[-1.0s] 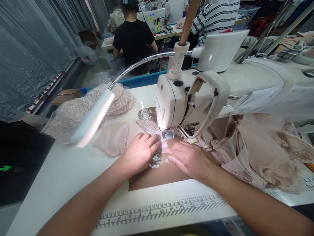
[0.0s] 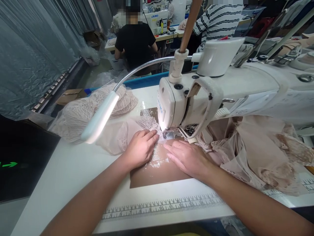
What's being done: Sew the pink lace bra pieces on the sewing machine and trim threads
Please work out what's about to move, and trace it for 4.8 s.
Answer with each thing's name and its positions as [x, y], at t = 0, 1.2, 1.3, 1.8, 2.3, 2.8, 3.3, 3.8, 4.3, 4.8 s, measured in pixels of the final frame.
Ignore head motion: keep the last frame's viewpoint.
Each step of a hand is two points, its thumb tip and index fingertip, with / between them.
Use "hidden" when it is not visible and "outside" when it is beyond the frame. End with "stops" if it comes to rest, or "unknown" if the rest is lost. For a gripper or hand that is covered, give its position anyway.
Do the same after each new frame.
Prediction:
pink lace bra cup: [142, 129] [153, 174] [154, 178] [152, 182] [151, 192] [151, 195] [153, 198] [153, 204] stops
black thread snips: hidden hidden hidden hidden [173, 162] [164, 163] [165, 165] [159, 161] [158, 162] [163, 166]
left hand: [153, 145]/[159, 136] [162, 210]/[170, 204] [157, 199]/[165, 189] [150, 160]/[148, 155] [154, 165]/[156, 168] [155, 168]/[147, 174] [156, 172]/[147, 176] [159, 176]/[147, 179] [157, 173]/[155, 174] [157, 172]/[142, 177]
right hand: [171, 153]/[164, 146] [217, 186]/[194, 173] [212, 182]/[194, 173] [222, 196]/[210, 190] [171, 166]/[161, 153] [158, 167]/[155, 164] [159, 168]/[156, 166] [158, 164]/[157, 164] [159, 165]/[156, 163] [158, 170]/[155, 167]

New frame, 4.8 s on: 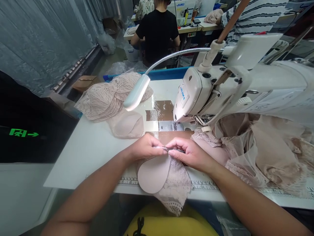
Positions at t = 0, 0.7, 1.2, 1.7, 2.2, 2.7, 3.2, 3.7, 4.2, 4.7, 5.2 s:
pink lace bra cup: [162, 177] [165, 177] [167, 175] [165, 172] [167, 168] [166, 173] [166, 176] [169, 176] [169, 178] [190, 189] [187, 183]
pink lace bra cup: [127, 125] [127, 125] [127, 125] [127, 125] [127, 125] [127, 125] [127, 125] [127, 125] [142, 130] [138, 154] [139, 163]
black thread snips: [174, 149] [175, 149] [178, 148] [177, 143] [180, 142] [179, 143] [177, 148] [177, 148] [175, 156] [183, 151] [167, 141]
left hand: [168, 152]/[154, 155] [161, 149]/[160, 146] [162, 149]/[162, 152] [165, 148]/[165, 151] [163, 149]/[161, 156] [164, 149]/[159, 151] [166, 148]/[163, 150] [169, 149]/[169, 151] [148, 125]/[148, 118] [151, 132]/[149, 134] [153, 143]/[157, 132]
right hand: [169, 151]/[165, 149] [168, 152]/[170, 156] [170, 150]/[169, 156] [168, 151]/[174, 153] [173, 143]/[179, 150] [170, 146]/[172, 151] [172, 149]/[171, 149] [172, 150]/[167, 148] [173, 155]/[165, 144] [177, 155]/[173, 152] [159, 141]/[169, 149]

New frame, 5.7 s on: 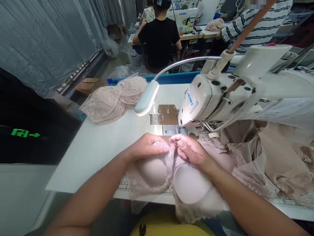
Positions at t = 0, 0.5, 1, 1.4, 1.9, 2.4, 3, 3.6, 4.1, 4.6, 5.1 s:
pink lace bra cup: [151, 173] [152, 174] [153, 173] [154, 174] [154, 177] [151, 169] [155, 167] [157, 168] [158, 171] [157, 169] [155, 168]
left hand: [169, 150]/[168, 152] [171, 152]/[158, 155] [168, 148]/[165, 151] [171, 152]/[158, 156] [162, 160]/[161, 155] [160, 150]/[157, 149] [167, 146]/[165, 148] [165, 148]/[166, 150] [167, 150]/[162, 153] [169, 152]/[169, 154] [168, 147]/[164, 149]
right hand: [176, 142]/[169, 141] [170, 150]/[167, 149] [172, 148]/[170, 148] [170, 150]/[168, 150] [168, 150]/[168, 149] [166, 150]/[168, 150] [173, 143]/[166, 140] [171, 148]/[172, 146] [177, 149]/[176, 154] [173, 142]/[172, 143] [169, 149]/[167, 146]

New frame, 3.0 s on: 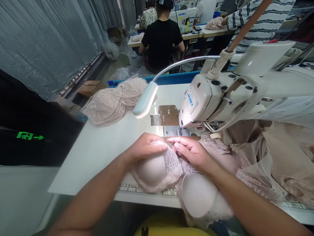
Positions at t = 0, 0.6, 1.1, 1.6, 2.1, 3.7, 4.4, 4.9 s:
pink lace bra cup: [202, 199] [202, 199] [202, 199] [202, 199] [202, 199] [201, 193] [124, 86] [132, 91]
pink lace bra cup: [155, 169] [156, 171] [157, 175] [155, 173] [154, 171] [152, 180] [99, 102] [103, 107]
black thread snips: [172, 144] [180, 148] [177, 150] [176, 141] [172, 148] [222, 175] hidden hidden
left hand: [168, 147]/[166, 149] [166, 150]/[167, 151] [168, 152]/[163, 155] [169, 153]/[170, 155] [169, 149]/[165, 151] [151, 171]/[159, 160] [74, 89]/[76, 88] [116, 112]/[109, 97]
right hand: [174, 144]/[167, 141] [172, 150]/[173, 148] [179, 150]/[177, 156] [174, 143]/[173, 144] [170, 150]/[168, 147] [213, 179]/[214, 176] [126, 91]/[120, 82] [174, 168]/[164, 162]

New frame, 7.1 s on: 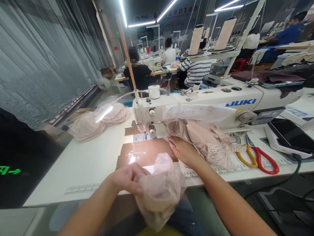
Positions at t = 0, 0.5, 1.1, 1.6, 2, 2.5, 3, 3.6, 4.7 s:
black thread snips: [170, 142] [169, 159] [120, 165] [115, 174] [118, 173] [113, 176] [116, 174] [119, 172] [171, 154]
pink mesh and lace bra cup: [162, 180] [83, 171] [54, 174] [48, 174] [54, 176] [60, 177] [59, 173] [61, 170] [94, 148]
pink mesh and lace bra cup: [158, 197] [81, 170] [105, 184] [101, 188] [106, 186] [106, 190] [105, 188] [107, 186] [146, 180]
left hand: [142, 192]/[140, 193] [62, 152]/[80, 149] [102, 188]/[115, 172] [100, 186]/[111, 178] [104, 188]/[106, 190] [105, 189]/[111, 191] [105, 187]/[105, 193] [108, 184]/[107, 190] [108, 156]/[115, 152]
right hand: [171, 143]/[167, 138] [163, 160]/[159, 156] [117, 166]/[119, 166] [112, 172]/[117, 176] [115, 171]/[119, 174] [108, 174]/[117, 177] [110, 173]/[119, 174] [113, 167]/[119, 172] [150, 182]/[150, 168]

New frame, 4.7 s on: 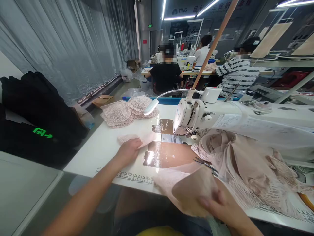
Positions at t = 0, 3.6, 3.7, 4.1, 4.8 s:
pink mesh and lace bra cup: [136, 139] [115, 139] stops
pink mesh and lace bra cup: [189, 189] [168, 199] [174, 203] [181, 204] [171, 198]
left hand: [137, 148]/[143, 146] [160, 223]/[176, 197] [162, 216]/[172, 184] [172, 217]/[189, 207] [169, 194]/[172, 190]
right hand: [200, 195]/[192, 177] [173, 207]/[174, 208] [171, 222]/[170, 218] [188, 214]/[169, 196] [184, 193]/[179, 195]

